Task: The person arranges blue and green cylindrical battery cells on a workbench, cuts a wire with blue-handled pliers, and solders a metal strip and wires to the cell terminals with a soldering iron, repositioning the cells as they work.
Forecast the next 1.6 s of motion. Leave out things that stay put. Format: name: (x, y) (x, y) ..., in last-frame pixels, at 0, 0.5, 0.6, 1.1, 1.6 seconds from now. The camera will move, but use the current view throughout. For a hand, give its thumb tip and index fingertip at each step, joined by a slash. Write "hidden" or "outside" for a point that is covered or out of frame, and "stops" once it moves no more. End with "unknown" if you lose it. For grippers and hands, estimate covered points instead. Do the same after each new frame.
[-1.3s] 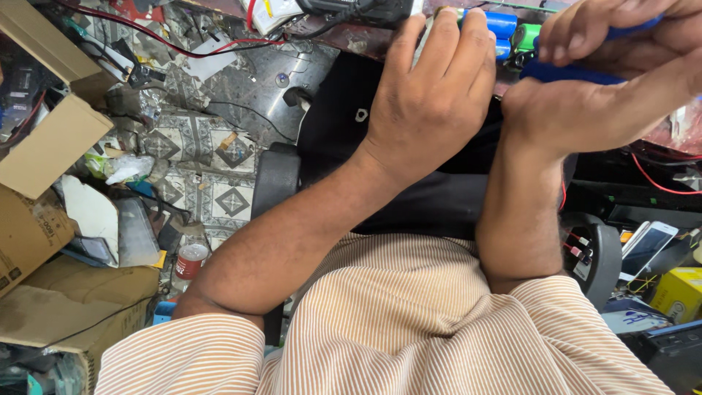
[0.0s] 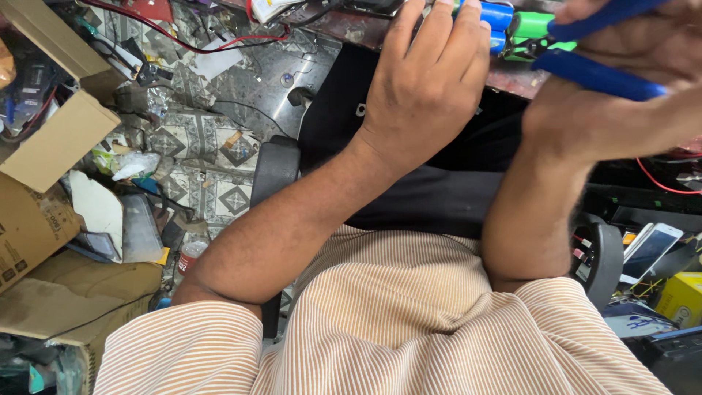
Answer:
blue-handled pliers: (576, 52) (576, 53) (565, 53) (546, 58) (552, 51)
left hand: (472, 45)/(478, 19) (474, 45)/(471, 26) (473, 44)/(472, 24) (473, 44)/(467, 25) (470, 44)/(464, 27)
right hand: outside outside outside (696, 90)/(573, 21) outside/(618, 4)

